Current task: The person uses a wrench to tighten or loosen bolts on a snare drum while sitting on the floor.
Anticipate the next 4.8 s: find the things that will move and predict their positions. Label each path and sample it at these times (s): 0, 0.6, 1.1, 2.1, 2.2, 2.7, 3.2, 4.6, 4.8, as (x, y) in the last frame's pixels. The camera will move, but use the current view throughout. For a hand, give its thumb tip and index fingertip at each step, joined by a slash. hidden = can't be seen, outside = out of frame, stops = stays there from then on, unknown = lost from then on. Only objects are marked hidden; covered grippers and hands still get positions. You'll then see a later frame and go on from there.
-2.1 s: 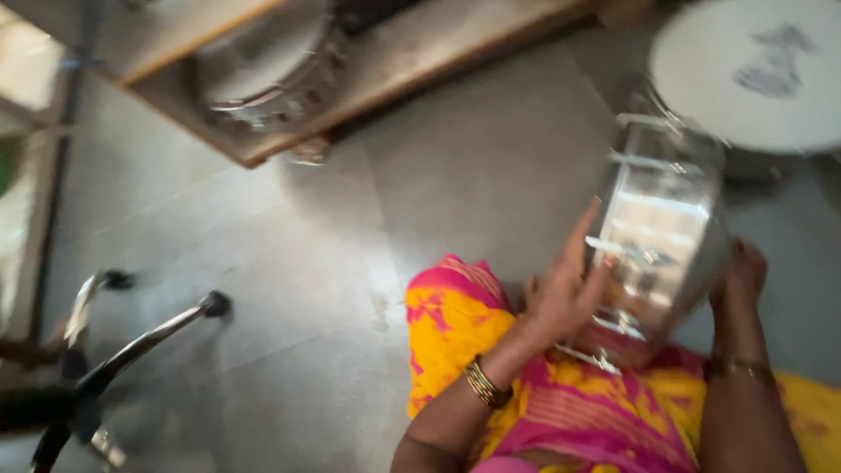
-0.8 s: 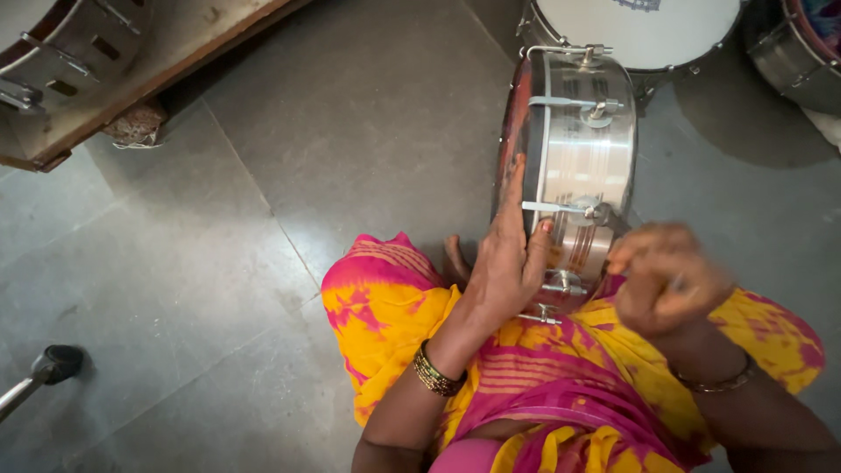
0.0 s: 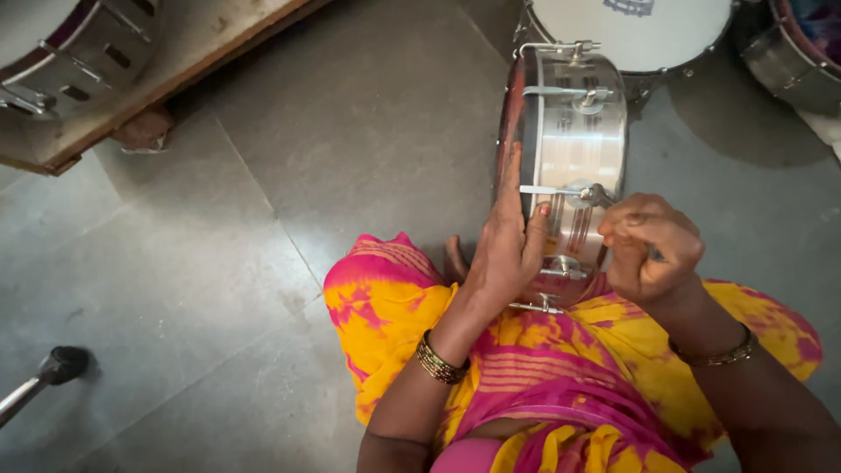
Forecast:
open-ended metal wrench: (628, 222) (649, 145) (620, 211) (639, 149) (634, 150) (646, 146) (645, 194) (640, 136) (623, 130)
left hand: (542, 204)/(511, 145) (538, 207)/(506, 146) (538, 206)/(507, 143) (96, 94)/outside (128, 124)/(45, 92) (476, 120)/(443, 51) (552, 153)/(527, 98) (542, 168)/(499, 117) (540, 173)/(499, 122)
right hand: (615, 223)/(639, 217) (663, 121)/(677, 97) (617, 205)/(622, 197) (632, 121)/(637, 107) (629, 121)/(635, 109) (640, 119)/(647, 96) (637, 174)/(647, 153) (629, 133)/(645, 105) (611, 129)/(624, 104)

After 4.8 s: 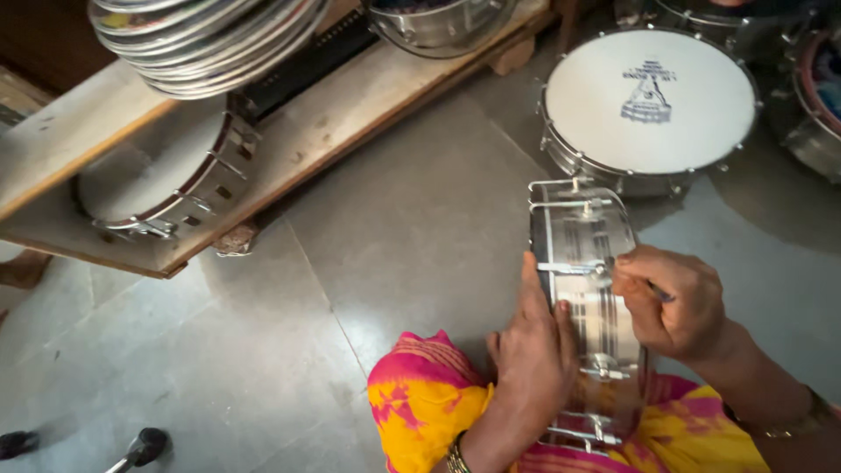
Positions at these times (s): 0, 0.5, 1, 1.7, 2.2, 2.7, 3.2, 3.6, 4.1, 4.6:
shiny steel snare drum with red head: (594, 313) (596, 314) (591, 316) (593, 324) (588, 312) (589, 317) (586, 311) (593, 322) (597, 334) (597, 322)
open-ended metal wrench: (636, 280) (620, 222) (650, 285) (674, 238) (632, 241) (654, 263) (633, 241) (641, 237) (661, 201) (675, 281)
left hand: (562, 310)/(519, 260) (566, 311)/(521, 257) (561, 319)/(518, 266) (564, 316)/(518, 262) (562, 321)/(518, 266) (560, 319)/(517, 266) (560, 320)/(517, 267) (565, 313)/(520, 259) (565, 327)/(519, 275) (557, 325)/(520, 276)
right hand: (626, 276)/(632, 258) (607, 190)/(597, 182) (648, 265)/(659, 245) (662, 209)/(661, 192) (624, 209)/(618, 189) (656, 238)/(660, 218) (626, 211)/(623, 199) (632, 205)/(627, 183) (653, 171)/(654, 150) (667, 277)/(671, 272)

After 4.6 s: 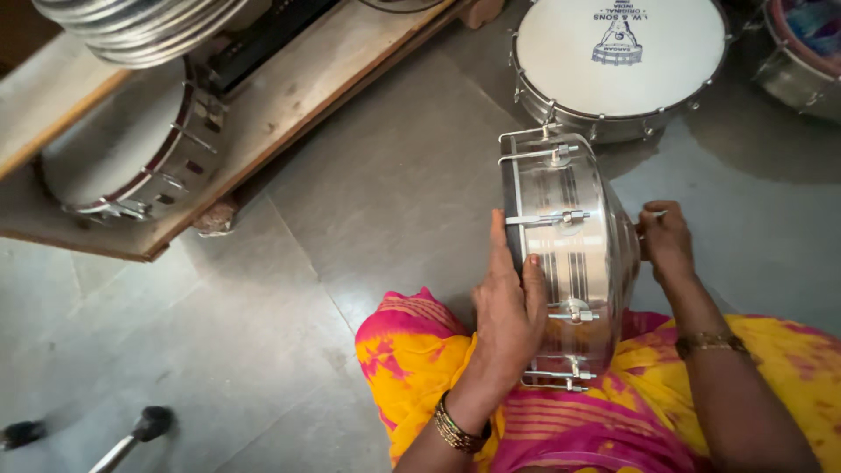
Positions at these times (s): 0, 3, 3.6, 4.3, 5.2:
shiny steel snare drum with red head: (570, 258) (530, 205) (557, 234) (583, 247) (571, 251)
open-ended metal wrench: (652, 217) hidden hidden (717, 192) (676, 372)
left hand: (530, 263)/(493, 220) (509, 258)/(475, 218) (535, 290)/(475, 234) (566, 264)/(541, 219) (569, 247)/(556, 211)

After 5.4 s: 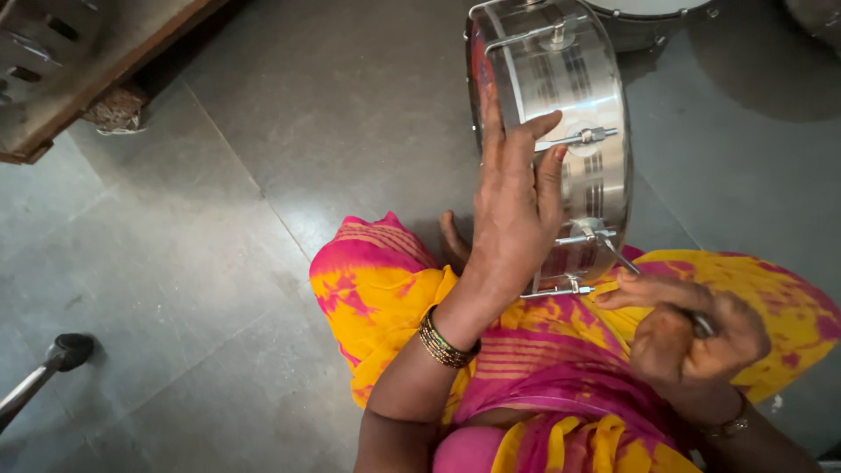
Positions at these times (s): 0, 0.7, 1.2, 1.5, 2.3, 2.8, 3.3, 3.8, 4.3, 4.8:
shiny steel snare drum with red head: (555, 142) (556, 139) (557, 148) (555, 160) (551, 147) stops
open-ended metal wrench: (650, 281) (676, 246) (734, 253) (695, 207) (646, 147) (650, 233) (650, 134) (651, 233) (647, 134) (682, 153)
left hand: (559, 145)/(550, 119) (560, 144)/(552, 127) (557, 167)/(554, 151) (564, 202)/(560, 180) (571, 208)/(567, 188) (571, 209)/(563, 186) (570, 205)/(566, 185) stops
right hand: (668, 304)/(718, 285) (703, 236)/(717, 224) (764, 257)/(795, 240) (722, 206)/(746, 192) (662, 116)/(667, 90) (667, 226)/(670, 221) (652, 94)/(654, 66) (664, 214)/(678, 208) (650, 95)/(652, 69) (704, 126)/(741, 85)

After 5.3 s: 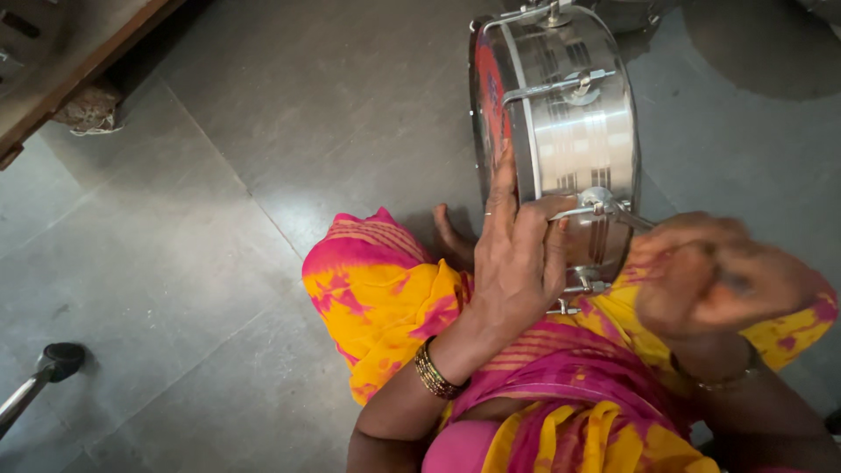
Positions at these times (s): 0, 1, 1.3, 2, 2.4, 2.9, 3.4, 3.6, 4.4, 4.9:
shiny steel snare drum with red head: (557, 151) (555, 172) (558, 181) (552, 156) (564, 169) (572, 169) (569, 168) (569, 171) (559, 161) (566, 169)
open-ended metal wrench: (673, 244) (645, 131) (655, 137) (654, 181) (681, 188) (651, 59) (612, 25) (591, 19) (595, 22) (600, 5)
left hand: (559, 218)/(561, 198) (561, 209)/(560, 189) (561, 215)/(561, 189) (556, 209)/(559, 181) (556, 206)/(535, 160) (565, 133)/(530, 64) (562, 153)/(536, 80) (564, 148)/(538, 75) (557, 143)/(531, 69) (559, 146)/(531, 73)
right hand: (695, 240)/(726, 240) (655, 80)/(660, 62) (673, 87)/(677, 58) (659, 164)/(675, 155) (695, 159)/(718, 137) (670, 27)/(678, 15) outside outside outside outside

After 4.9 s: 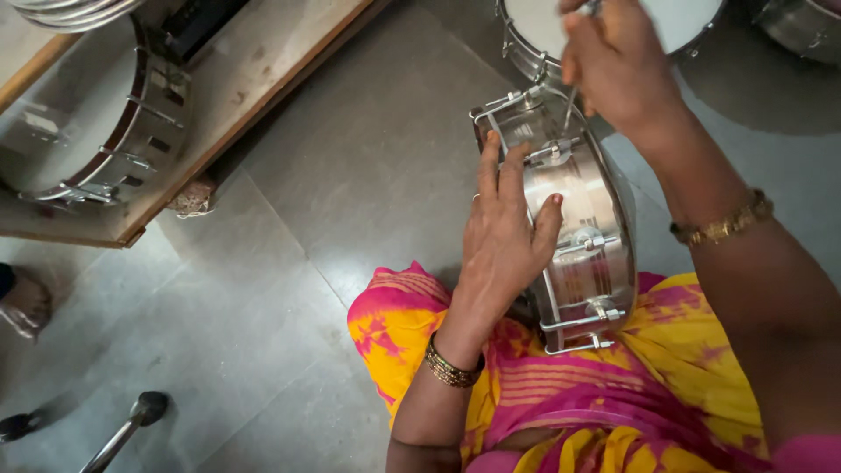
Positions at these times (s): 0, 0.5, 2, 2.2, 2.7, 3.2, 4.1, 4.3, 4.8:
shiny steel snare drum with red head: (561, 217) (563, 204) (573, 199) (575, 210) (566, 205) (568, 203) (577, 213) (558, 209) (549, 221)
open-ended metal wrench: (577, 81) (589, 97) (563, 93) (567, 93) (584, 99) (559, 91) (632, 158) (619, 158) hidden
left hand: (554, 197)/(520, 141) (557, 195)/(525, 137) (567, 195)/(533, 133) (569, 197)/(535, 138) (564, 195)/(527, 135) (563, 193)/(530, 135) (510, 146)/(492, 118) (457, 137)/(458, 128) (487, 188)/(514, 185)
right hand: (568, 22)/(559, 21) (588, 65)/(587, 53) (547, 45)/(538, 29) (555, 44)/(548, 37) (576, 69)/(582, 47) (542, 46)/(536, 38) (647, 164)/(636, 161) (619, 172)/(614, 183) (606, 175)/(591, 178)

